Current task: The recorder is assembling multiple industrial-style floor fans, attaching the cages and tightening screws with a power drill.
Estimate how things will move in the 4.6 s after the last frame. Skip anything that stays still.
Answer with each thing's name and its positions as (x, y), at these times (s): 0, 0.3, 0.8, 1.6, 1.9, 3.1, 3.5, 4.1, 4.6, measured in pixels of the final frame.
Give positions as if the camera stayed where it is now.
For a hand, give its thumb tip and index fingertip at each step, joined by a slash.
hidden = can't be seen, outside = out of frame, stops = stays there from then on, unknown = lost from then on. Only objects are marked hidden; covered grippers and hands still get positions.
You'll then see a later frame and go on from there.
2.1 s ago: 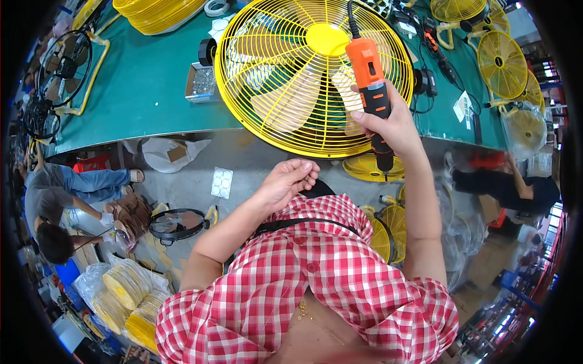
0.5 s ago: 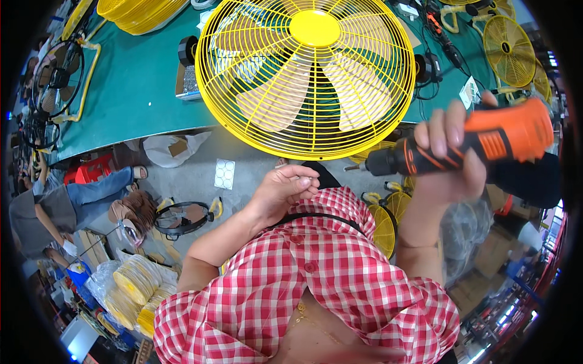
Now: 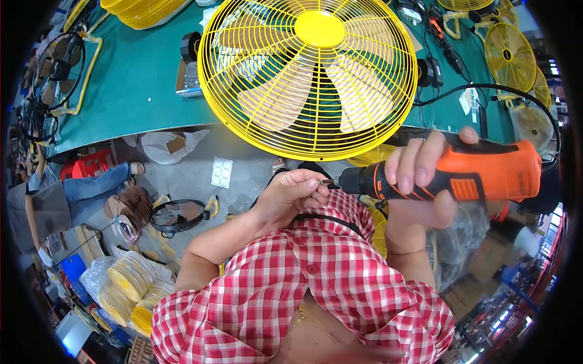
orange and black power drill: (446, 175) (445, 182) (434, 215) (431, 222) (435, 201) (385, 205) (385, 192) (510, 82) (480, 77)
yellow caged floor fan: (309, 66) (309, 66) (309, 66) (309, 66) (309, 66) (292, 73) (297, 74) (294, 59) (295, 55)
left hand: (313, 179)/(323, 179) (315, 180)/(327, 182) (317, 184)/(329, 191) (316, 185)/(333, 188) (321, 173)/(332, 183) (321, 165)/(324, 162) (322, 160)/(325, 162) (344, 123)/(347, 123) (319, 158)/(321, 158)
right hand: (452, 201)/(464, 119) (443, 210)/(470, 130) (426, 247)/(473, 194) (409, 254)/(456, 210) (401, 235)/(451, 170) (337, 231)/(349, 180) (347, 196)/(334, 171) (509, 72)/(505, 47) (471, 74)/(466, 48)

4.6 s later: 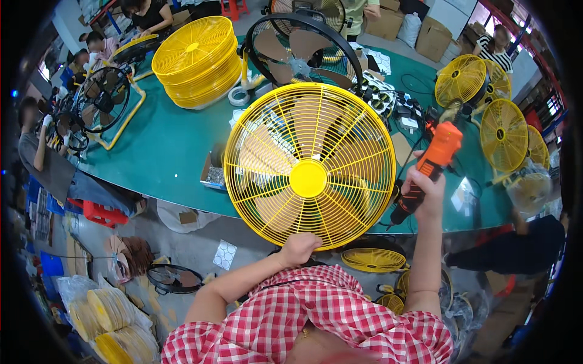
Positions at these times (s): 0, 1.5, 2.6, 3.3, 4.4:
orange and black power drill: (426, 171) (432, 169) (470, 169) (448, 134) (428, 107)
yellow caged floor fan: (309, 167) (337, 178) (343, 180) (343, 180) (332, 172)
left hand: (318, 242)/(319, 242) (257, 127)/(263, 135) (338, 162)/(344, 163) (352, 114)/(362, 109) (346, 135)/(342, 118)
right hand: (416, 172)/(418, 154) (423, 170)/(421, 164) (486, 185)/(492, 134) (429, 136)/(458, 105) (396, 115)/(417, 76)

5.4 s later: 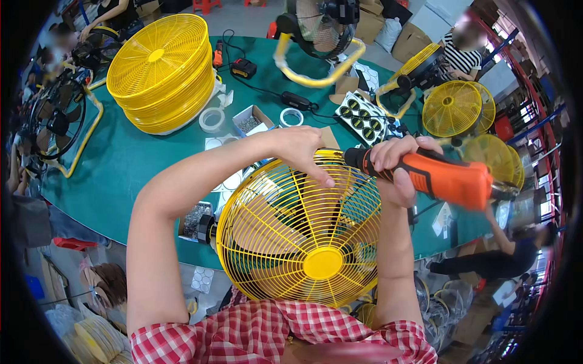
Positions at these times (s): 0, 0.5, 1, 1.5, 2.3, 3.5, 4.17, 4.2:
orange and black power drill: (421, 173) (429, 187) (418, 194) (451, 193) (469, 227) (443, 191) (405, 188) (404, 188)
yellow caged floor fan: (310, 227) (308, 228) (307, 228) (313, 228) (325, 231) (333, 233) stops
left hand: (326, 185)/(316, 160) (327, 184)/(304, 159) (328, 187)/(316, 161) (338, 151)/(343, 151) (334, 150)/(338, 149) (333, 152)/(339, 148) (324, 149)/(332, 146) (323, 148)/(331, 144)
right hand: (399, 176)/(425, 136) (417, 194)/(448, 150) (382, 187)/(418, 151) (459, 195)/(477, 162) (482, 234)/(495, 196) (439, 193)/(431, 173) (394, 194)/(391, 177) (393, 194)/(390, 178)

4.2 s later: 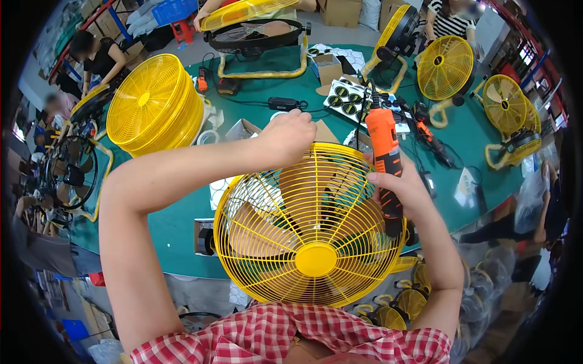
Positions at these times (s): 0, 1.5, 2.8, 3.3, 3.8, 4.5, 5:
right hand: (372, 175)/(371, 158) (366, 184)/(369, 166) (367, 185)/(369, 166) (369, 188)/(372, 168) stops

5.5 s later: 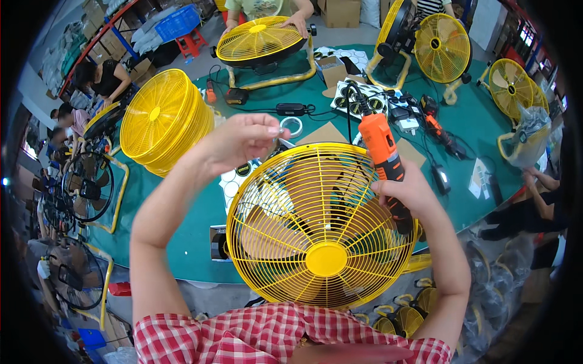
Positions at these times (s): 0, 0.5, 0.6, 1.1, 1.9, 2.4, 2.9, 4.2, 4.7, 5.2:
orange and black power drill: (387, 167) (394, 166) (409, 151) (410, 199) (384, 181) (370, 170) (368, 167) (343, 140) (384, 123) (362, 124)
yellow caged floor fan: (322, 227) (315, 229) (313, 228) (313, 228) (313, 228) (313, 228) (312, 226) (314, 230) (315, 240) (315, 240)
left hand: (280, 133)/(278, 134) (251, 171)/(257, 171) (254, 178)/(258, 173) (295, 204)/(300, 194) (301, 148)/(312, 143) (305, 152)/(315, 143) (309, 183)/(304, 144) (319, 177)/(309, 162) (231, 172)/(238, 166) (219, 211)/(227, 204)
right hand: (375, 188)/(377, 167) (381, 180)/(383, 159) (397, 163)/(399, 135) (445, 216)/(446, 112) (367, 196)/(406, 127) (342, 177)/(372, 123) (342, 181)/(369, 122) (304, 148)/(311, 112) (397, 104)/(391, 102) (369, 105)/(363, 92)

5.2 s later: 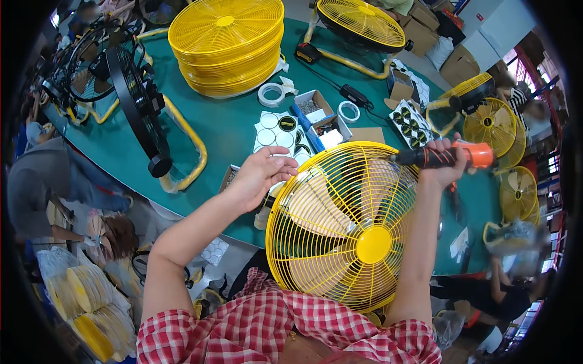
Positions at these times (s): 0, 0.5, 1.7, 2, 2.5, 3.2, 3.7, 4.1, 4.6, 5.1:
orange and black power drill: (445, 157) (423, 149) (402, 120) (396, 116) (395, 115) (386, 127) (367, 160) (328, 162) (310, 176) (303, 187)
left hand: (283, 158)/(292, 155) (302, 175)/(311, 171) (320, 154)/(329, 148) (321, 156)/(328, 150) (293, 144)/(300, 140) (277, 175)/(282, 169) (274, 201)/(282, 196) (274, 211)/(273, 205) (268, 223)/(268, 210) (251, 234)/(260, 227)
right hand: (461, 149)/(457, 135) (442, 158)/(437, 97) (371, 122)/(382, 88) (362, 119)/(374, 89) (348, 121)/(364, 92) (356, 136)/(364, 90) (362, 176)/(356, 99) (294, 189)/(290, 135) (265, 212)/(255, 175) (265, 219)/(254, 189)

